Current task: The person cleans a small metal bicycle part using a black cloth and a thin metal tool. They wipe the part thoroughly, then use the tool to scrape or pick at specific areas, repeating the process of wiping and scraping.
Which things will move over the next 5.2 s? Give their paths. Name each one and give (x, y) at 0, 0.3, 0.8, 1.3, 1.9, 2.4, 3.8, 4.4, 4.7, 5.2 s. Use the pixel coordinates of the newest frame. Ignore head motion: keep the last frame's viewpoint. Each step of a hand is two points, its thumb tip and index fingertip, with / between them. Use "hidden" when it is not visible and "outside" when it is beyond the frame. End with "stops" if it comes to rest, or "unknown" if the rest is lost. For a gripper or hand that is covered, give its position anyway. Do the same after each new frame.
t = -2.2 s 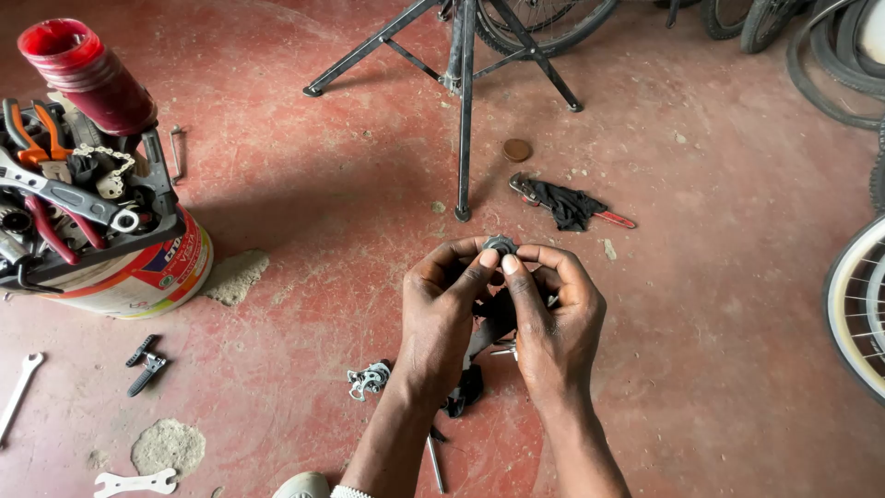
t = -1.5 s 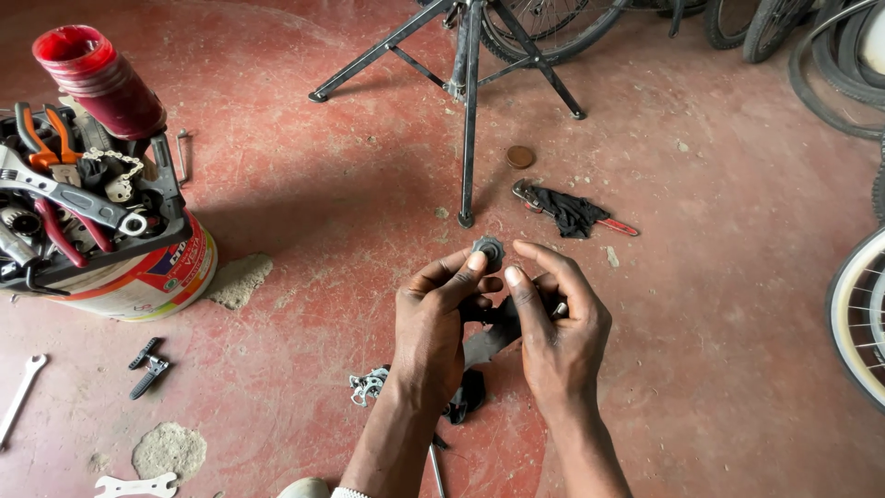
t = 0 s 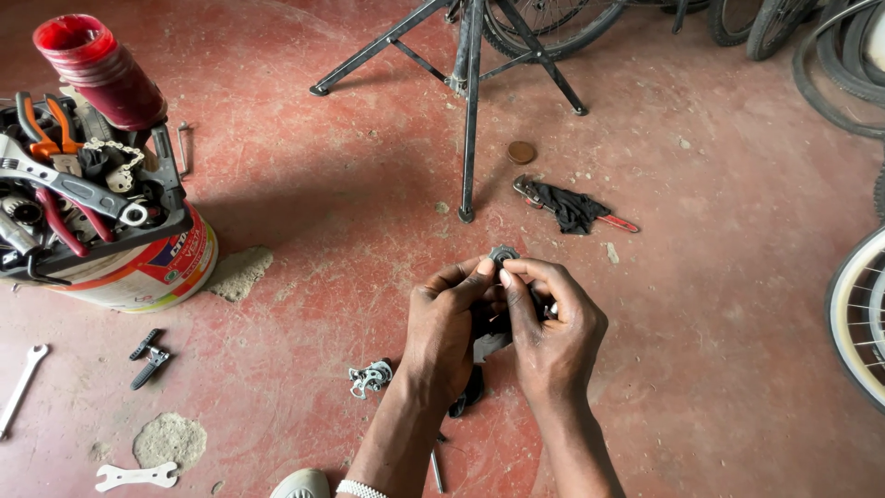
small black toothed pulley wheel: (503, 259) (490, 261) (365, 282) (367, 286) (366, 275) (366, 289) hidden hidden hidden hidden
metal rear derailleur: (371, 378) (371, 378) (371, 378) (371, 378) (371, 378) (371, 341) (338, 326) (327, 326) (326, 333) (315, 331)
black cleaning cloth: (488, 332) (487, 334) (457, 373) (467, 368) stops
red folding hex key multi-tool: (548, 310) (553, 311) (525, 385) (456, 368) (451, 360) (450, 359) (406, 389) stops
left hand: (489, 267)/(496, 265) (484, 269)/(487, 265) (359, 282)/(357, 282) (363, 290)/(361, 288) (372, 283)/(363, 283) (393, 315)/(394, 325) (351, 310)/(364, 293) (342, 307)/(346, 294) (352, 311)/(357, 298) (345, 306)/(340, 293)
right hand: (502, 271)/(500, 263) (512, 274)/(522, 271) (468, 302)/(485, 309) (404, 322)/(404, 308) (413, 309)/(418, 309) (408, 323)/(403, 315) (368, 293)/(364, 275) (365, 326)/(381, 327) (377, 303)/(373, 292) (350, 316)/(371, 327)

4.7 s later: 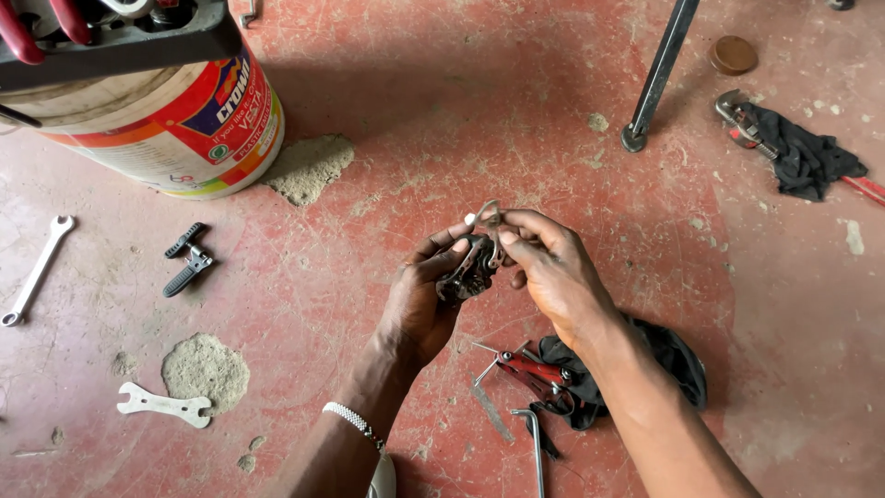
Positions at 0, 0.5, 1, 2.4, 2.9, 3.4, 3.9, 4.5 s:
small black toothed pulley wheel: hidden hidden hidden (503, 286) (486, 293) (503, 300) (508, 294) (508, 305)
metal rear derailleur: (470, 267) (458, 258) (461, 269) (474, 302) (467, 307) (448, 288) (446, 294) (456, 320)
left hand: (462, 245)/(467, 229) (457, 236)/(448, 217) (464, 238)/(451, 223) (476, 264)/(478, 255) (470, 268)/(469, 265) (437, 257)/(443, 252) (430, 269)/(436, 258) (437, 296)/(441, 292)
right hand: (503, 240)/(494, 225) (469, 250)/(484, 273) (459, 292)/(476, 294) (487, 300)/(503, 269) (480, 304)/(489, 285) (476, 309)/(480, 295) (510, 291)/(497, 269) (504, 308)/(503, 297)

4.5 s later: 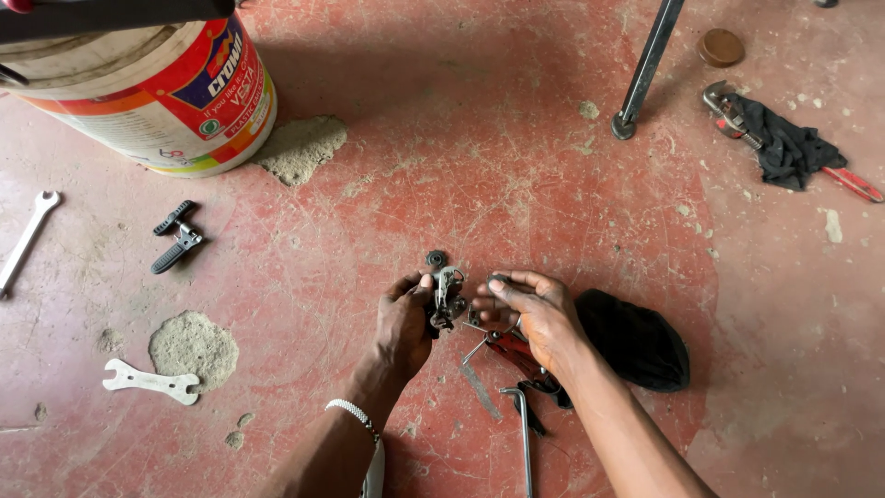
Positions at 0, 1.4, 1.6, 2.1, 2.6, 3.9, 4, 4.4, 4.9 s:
small black toothed pulley wheel: (499, 284) (505, 267) (493, 270) (488, 259) (511, 247) (842, 268) (796, 244) hidden hidden
black cleaning cloth: (632, 342) (632, 342) (632, 342) (632, 342) (603, 397) hidden hidden hidden hidden
red folding hex key multi-tool: (519, 353) (519, 353) (519, 353) (517, 336) (569, 335) hidden hidden hidden hidden
left hand: (428, 274)/(432, 270) (511, 267)/(507, 259) (490, 266)/(490, 262) (485, 257)/(488, 254) (502, 250)/(507, 241) (879, 338)/(778, 249) (821, 320)/(754, 231) unknown
right hand: (494, 286)/(494, 276) (518, 258)/(514, 261) (536, 281)/(538, 282) (513, 343)/(518, 327) (564, 314)/(577, 322) unknown

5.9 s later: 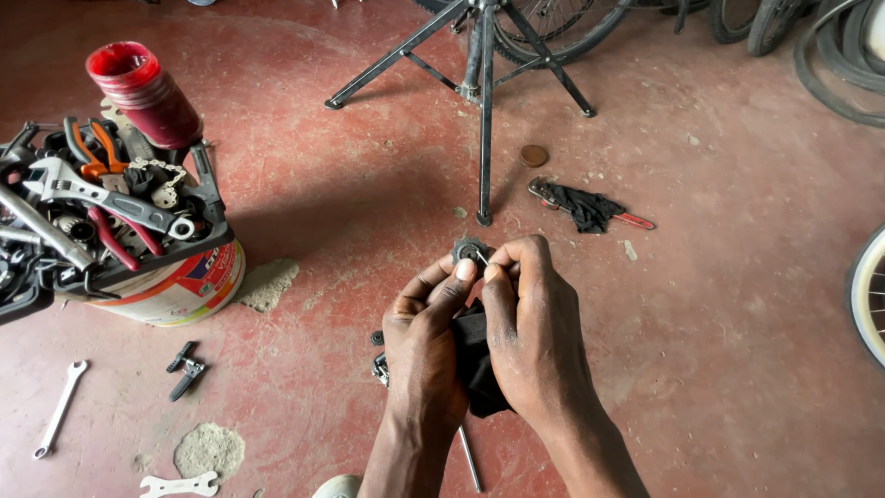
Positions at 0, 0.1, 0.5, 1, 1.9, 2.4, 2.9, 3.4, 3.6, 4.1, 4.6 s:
small black toothed pulley wheel: (470, 255) (470, 255) (475, 262) (483, 254) (495, 261) (496, 258) (490, 245) (493, 248) (492, 252) (493, 253) (487, 246)
black cleaning cloth: (477, 362) (477, 360) (478, 362) (489, 362) (497, 363) (490, 360) (494, 351) (496, 349) (496, 348) (493, 351) (499, 341)
red folding hex key multi-tool: (488, 266) (485, 262) (484, 266) (497, 261) (504, 271) (507, 269) (543, 286) (545, 288) (539, 294) (544, 292) (521, 267)
left hand: (463, 274)/(467, 259) (465, 272)/(473, 258) (472, 276)/(477, 261) (482, 271)/(482, 254) (493, 279)/(490, 257) (493, 277)/(501, 261) (480, 260)/(486, 250) (475, 259)/(493, 254) (474, 259)/(490, 262) (473, 262)/(487, 258) (470, 253)/(489, 240)
right hand: (495, 276)/(496, 274) (491, 275)/(495, 272) (490, 275)/(498, 279) (495, 272)/(506, 275) (507, 279)/(518, 282) (509, 279)/(518, 279) (503, 269)/(519, 241) (506, 272)/(505, 234) (504, 272)/(497, 243) (503, 273)/(517, 252) (516, 270)/(502, 258)

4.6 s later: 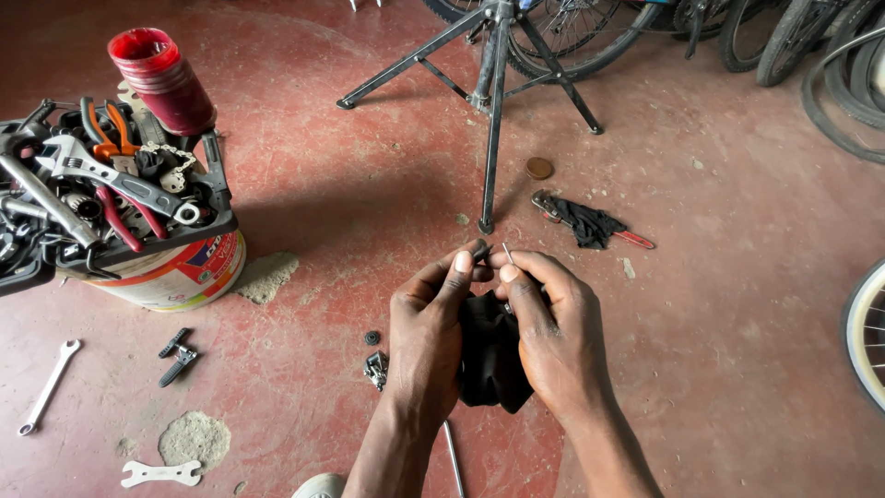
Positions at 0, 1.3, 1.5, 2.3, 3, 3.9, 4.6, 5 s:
small black toothed pulley wheel: (480, 255) (488, 255) (498, 260) (488, 268) (495, 270) (494, 261) (473, 261) (459, 260)
black cleaning cloth: (491, 351) (487, 360) (491, 363) (495, 364) (488, 367) (495, 354) (468, 355) (453, 350)
red folding hex key multi-tool: (514, 277) (498, 271) (505, 272) (498, 279) hidden hidden (482, 267) hidden
left hand: (463, 261)/(482, 249) (473, 268)/(484, 250) (484, 270)/(498, 256) (459, 260)/(490, 274) (481, 281)/(499, 255) (479, 274)/(491, 235) (452, 254)/(478, 243) (434, 247)/(467, 246)
right hand: (509, 279)/(495, 267) (506, 282)/(489, 298) (513, 283)/(499, 292) (510, 289)/(491, 303) (506, 286)/(496, 303) (520, 283)/(510, 305) (486, 273)/(460, 283) (470, 282)/(452, 293)

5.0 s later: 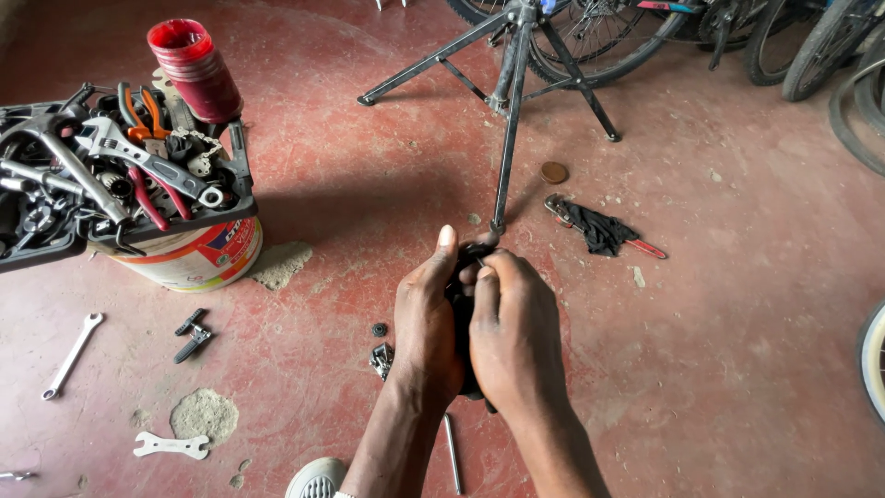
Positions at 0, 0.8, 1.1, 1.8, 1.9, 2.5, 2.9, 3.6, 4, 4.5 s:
small black toothed pulley wheel: (474, 253) (485, 260) (478, 260) (510, 254) (525, 249) (564, 238) (563, 246) (550, 247) (505, 254) (518, 249)
black cleaning cloth: (465, 339) (478, 353) (483, 348) (491, 327) (503, 326) (514, 344) (527, 338) (479, 307) (466, 288) (484, 288)
red folding hex key multi-tool: hidden hidden hidden hidden hidden hidden hidden (571, 360) (544, 355) (545, 343)
left hand: (451, 240)/(482, 241) (469, 253)/(482, 252) (466, 248)/(476, 246) (449, 242)/(456, 247) (469, 247)/(468, 248) (502, 313)/(518, 320) (520, 332)/(503, 303) (414, 218)/(460, 254) (446, 249)/(474, 278) (478, 264)/(490, 276)
right hand: (484, 273)/(466, 284) (492, 269)/(487, 295) (481, 262)/(491, 309) (509, 263)/(496, 270) (523, 260)/(509, 264) (563, 254)/(549, 248) (557, 257)/(558, 262) (551, 259)/(545, 274) (511, 274)/(502, 277) (525, 271)/(514, 258)

